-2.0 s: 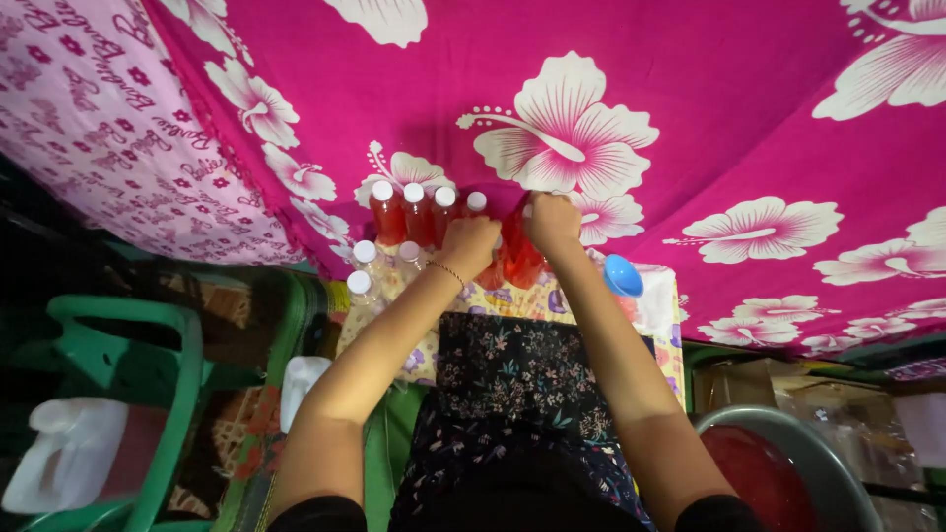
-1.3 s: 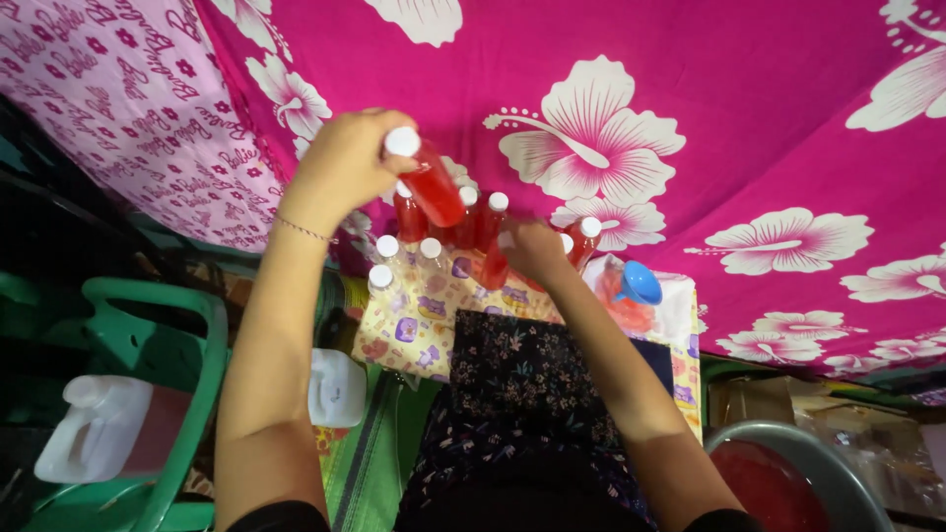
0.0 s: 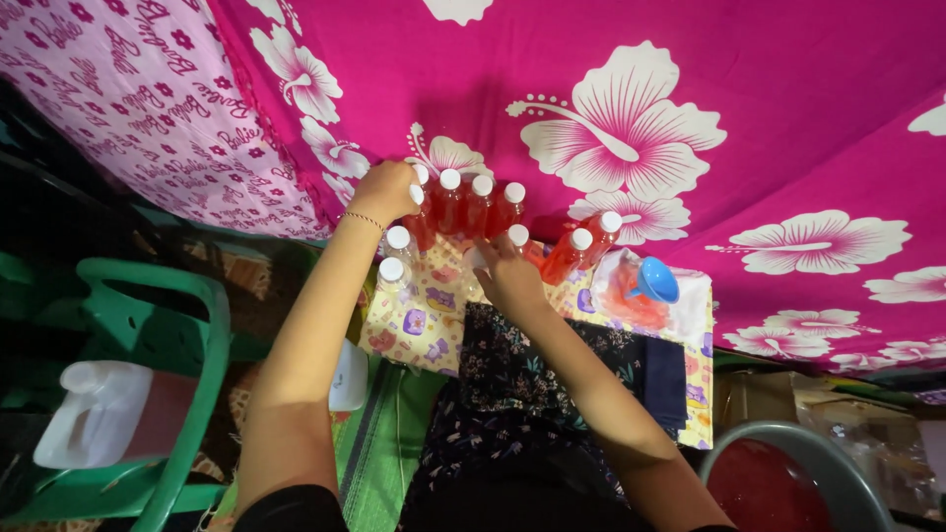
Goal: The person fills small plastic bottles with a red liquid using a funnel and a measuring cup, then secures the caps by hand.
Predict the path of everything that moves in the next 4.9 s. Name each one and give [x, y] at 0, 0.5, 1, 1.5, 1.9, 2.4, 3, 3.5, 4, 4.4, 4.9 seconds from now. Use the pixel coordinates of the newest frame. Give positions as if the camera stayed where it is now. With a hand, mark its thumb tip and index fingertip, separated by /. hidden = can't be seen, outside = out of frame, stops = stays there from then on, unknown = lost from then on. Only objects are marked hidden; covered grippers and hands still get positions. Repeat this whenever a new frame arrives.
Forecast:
white-capped bottle of red liquid: [513, 244] [513, 244] [499, 249] [448, 236] [448, 234] [448, 224] stops
white-capped bottle of red liquid: [565, 257] [565, 257] [565, 257] [565, 257] [565, 257] [560, 254] [477, 233] stops
white-capped bottle of red liquid: [600, 236] [600, 236] [600, 236] [600, 236] [600, 236] [600, 236] [600, 236] [585, 237] [505, 249] [501, 241] [505, 235]
empty clear capped bottle: [475, 266] [472, 266] [469, 270] [469, 270] [469, 270] [473, 265] [459, 267] [454, 263] [454, 268] [454, 268] [485, 282]
empty clear capped bottle: [395, 284] [395, 284] [395, 284] [395, 284] [395, 284] [395, 284] [395, 284] [395, 284] [391, 282] [393, 283] [421, 296]
left hand: [415, 213]/[416, 194] [410, 219]/[418, 198] [412, 218]/[421, 197] [423, 220]/[416, 198] [438, 225]/[429, 198] [486, 273]/[484, 235] [464, 272]/[466, 250] [466, 265]/[466, 237] [401, 288]/[383, 261] [425, 305]/[367, 260] [446, 313]/[407, 287]
right hand: [475, 276]/[476, 242] [476, 257]/[476, 232] [504, 243]/[503, 219] [454, 232]/[455, 210] [443, 222]/[439, 191] [554, 255]/[573, 231] [472, 228]/[477, 207] [581, 224]/[602, 208] [514, 234]/[512, 222] [496, 230]/[507, 198] [473, 296]/[487, 253]

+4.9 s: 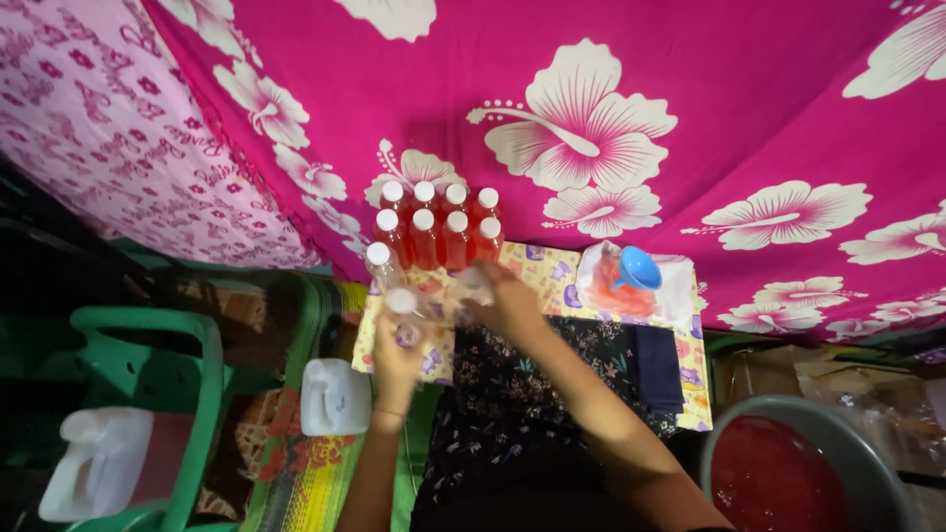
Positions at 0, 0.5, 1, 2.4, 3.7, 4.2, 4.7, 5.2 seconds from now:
white-capped bottle of red liquid: [424, 241] [424, 241] [424, 241] [424, 241] [424, 241] [412, 260] [375, 274] [374, 266]
white-capped bottle of red liquid: [457, 241] [457, 241] [457, 241] [457, 241] [457, 241] [452, 248] [414, 291] [374, 303]
empty clear capped bottle: [470, 293] [514, 221] stops
empty clear capped bottle: [409, 313] [514, 272] [515, 255] stops
empty clear capped bottle: [384, 267] [384, 267] [384, 267] [493, 295] [542, 230] stops
left hand: [435, 327]/[394, 305] [533, 278]/[500, 256] [532, 274]/[498, 257] [517, 314]/[486, 276] [425, 247]/[426, 218] [427, 250]/[419, 222] [384, 264]/[368, 239] [345, 292]/[367, 276]
right hand: [459, 308]/[469, 264] [512, 233]/[516, 194] [539, 271]/[552, 238] [507, 278]/[528, 253] [465, 250]/[456, 223] [451, 238]/[449, 216] [412, 288]/[403, 266] [369, 301]/[368, 279]

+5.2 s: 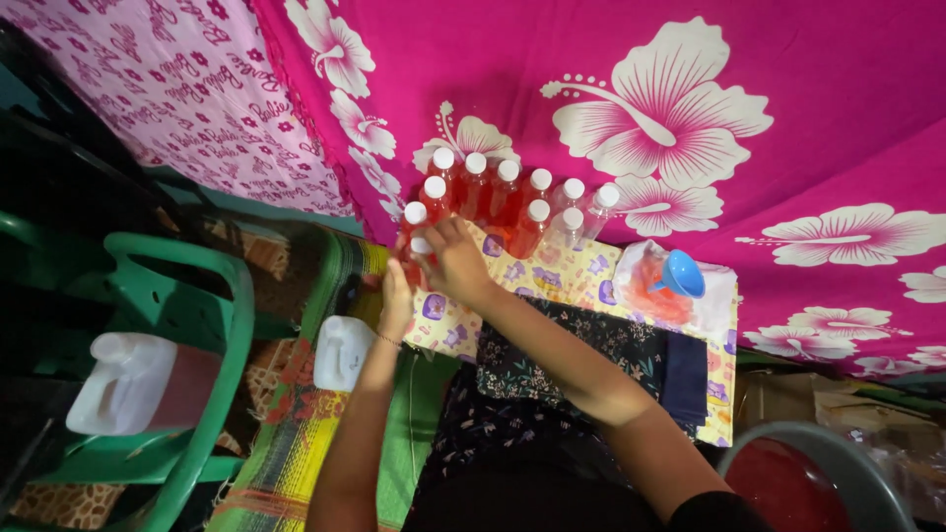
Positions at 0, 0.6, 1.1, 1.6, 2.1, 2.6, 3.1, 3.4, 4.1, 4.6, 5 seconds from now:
white-capped bottle of red liquid: [529, 229] [530, 230] [477, 228] [470, 215] [479, 205] stops
white-capped bottle of red liquid: [537, 188] [537, 188] [537, 188] [537, 188] [532, 205] [471, 247] [459, 247] [464, 231] stops
white-capped bottle of red liquid: [504, 191] [504, 191] [504, 191] [504, 191] [504, 191] [504, 191] [504, 191] [507, 204] [491, 284] [450, 272] [461, 267]
left hand: [388, 248]/[410, 235] [463, 294]/[393, 255] [443, 283]/[406, 255] [443, 287]/[398, 256] [442, 284]/[393, 256] [451, 278]/[393, 248] [457, 276]/[416, 249] [459, 280]/[408, 248] [449, 296]/[397, 236] [441, 300]/[423, 241] [451, 296]/[384, 245]
right hand: [412, 260]/[415, 238] [522, 213]/[531, 187] [482, 221]/[479, 196] [469, 209]/[467, 181] [535, 196]/[531, 189] [481, 243]/[473, 228] [464, 235]/[460, 226] [517, 185]/[508, 163] [483, 274]/[485, 259] [449, 273]/[448, 251] [584, 348]/[596, 326]

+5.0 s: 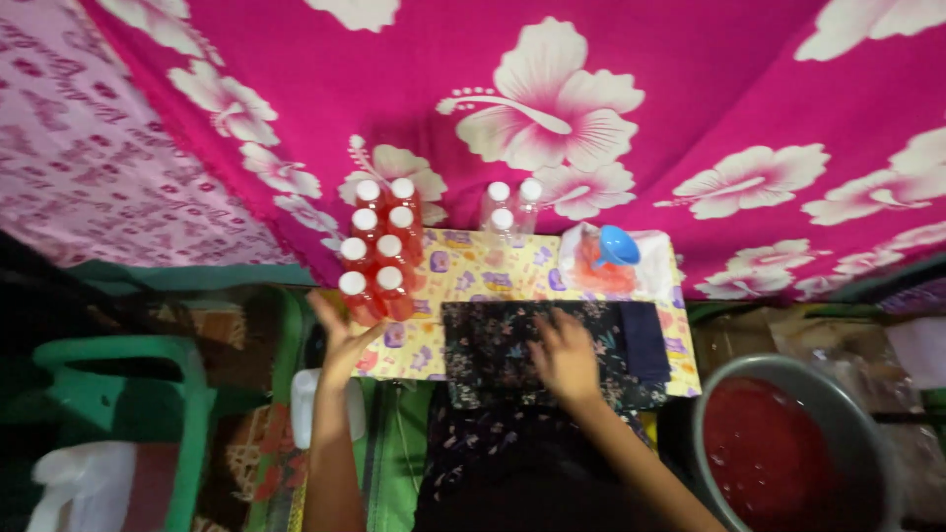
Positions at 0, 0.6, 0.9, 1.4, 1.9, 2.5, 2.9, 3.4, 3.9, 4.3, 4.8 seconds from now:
empty clear capped bottle: [497, 199] [497, 199] [497, 199] [497, 199] [497, 199] [450, 198] [423, 197] [442, 200] stops
empty clear capped bottle: [500, 235] [500, 235] [500, 235] [500, 235] [500, 235] [464, 234] [432, 239] [445, 235] stops
left hand: [393, 326]/[316, 293] [504, 345]/[479, 310] [498, 334]/[483, 298] [506, 361]/[482, 305] [527, 261]/[456, 225] [483, 266]/[446, 250] [464, 262]/[429, 250] [459, 257]/[416, 253] [461, 280]/[429, 260] [469, 298]/[452, 268] [485, 316]/[468, 287]
right hand: [531, 344]/[536, 320] [584, 359]/[592, 330] [584, 357]/[593, 329] [600, 369]/[606, 339] [556, 267]/[547, 244] [453, 202]/[452, 187] [427, 201]/[424, 187] [459, 213]/[470, 198] [467, 272]/[462, 228] [444, 275]/[458, 229] [513, 234]/[538, 220]

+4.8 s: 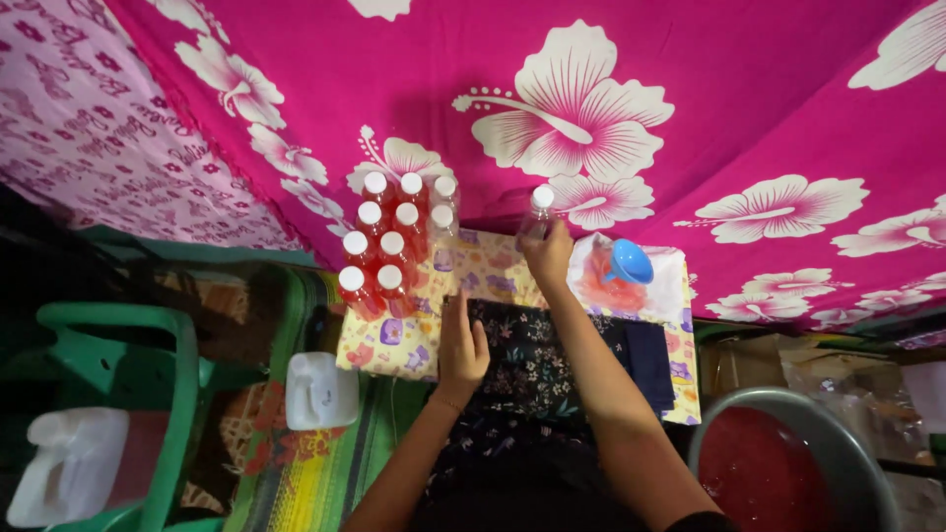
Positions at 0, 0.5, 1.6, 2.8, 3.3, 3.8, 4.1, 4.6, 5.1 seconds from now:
empty clear capped bottle: [535, 217] [451, 274] [433, 262] [433, 262] [438, 264] [466, 312] [509, 330] [549, 369] [574, 416]
navy blue cloth: [649, 365] [649, 365] [649, 365] [649, 365] [649, 365] [649, 365] [649, 365] [673, 356] [604, 370]
left hand: [480, 319]/[464, 289] [510, 363]/[497, 334] [517, 362]/[492, 314] [511, 371]/[496, 326] [479, 348]/[478, 330] [489, 342]/[441, 313] [527, 361]/[495, 327] [555, 385]/[556, 363] [580, 397]/[591, 381]
right hand: [517, 234]/[544, 223] [439, 299]/[464, 273] [606, 366]/[627, 340] [571, 346]/[578, 325] [433, 271]/[428, 238] [470, 310]/[493, 290] [594, 337]/[613, 325] [692, 356]/[685, 353] [630, 366]/[635, 355]

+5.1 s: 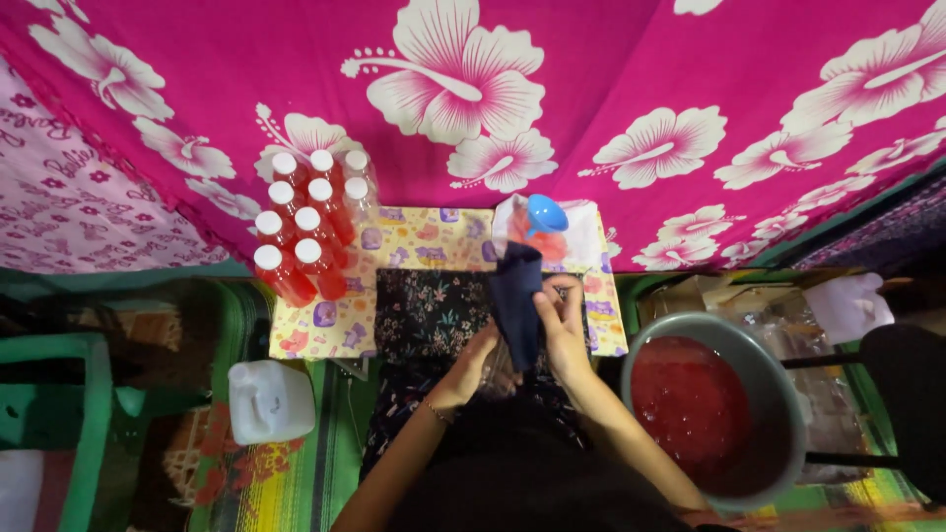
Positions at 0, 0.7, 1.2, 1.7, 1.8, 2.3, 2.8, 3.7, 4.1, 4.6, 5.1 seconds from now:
empty clear capped bottle: [506, 362] [530, 371] [553, 443] [530, 394] [515, 375] [480, 318] [530, 328] [561, 330] [522, 306] [494, 303] [486, 274]
navy blue cloth: [516, 303] [537, 322] [543, 410] [531, 343] [525, 328] [484, 283] [538, 306] [563, 311] [533, 283] [494, 290] [473, 295]
right hand: [540, 297]/[544, 287] [530, 300]/[513, 315] [529, 375]/[518, 405] [521, 317]/[504, 326] [517, 306]/[509, 306] [474, 252]/[481, 249] [531, 281]/[515, 289] [569, 287]/[532, 295] [528, 250]/[513, 260] [481, 264]/[493, 257] [471, 267]/[488, 264]

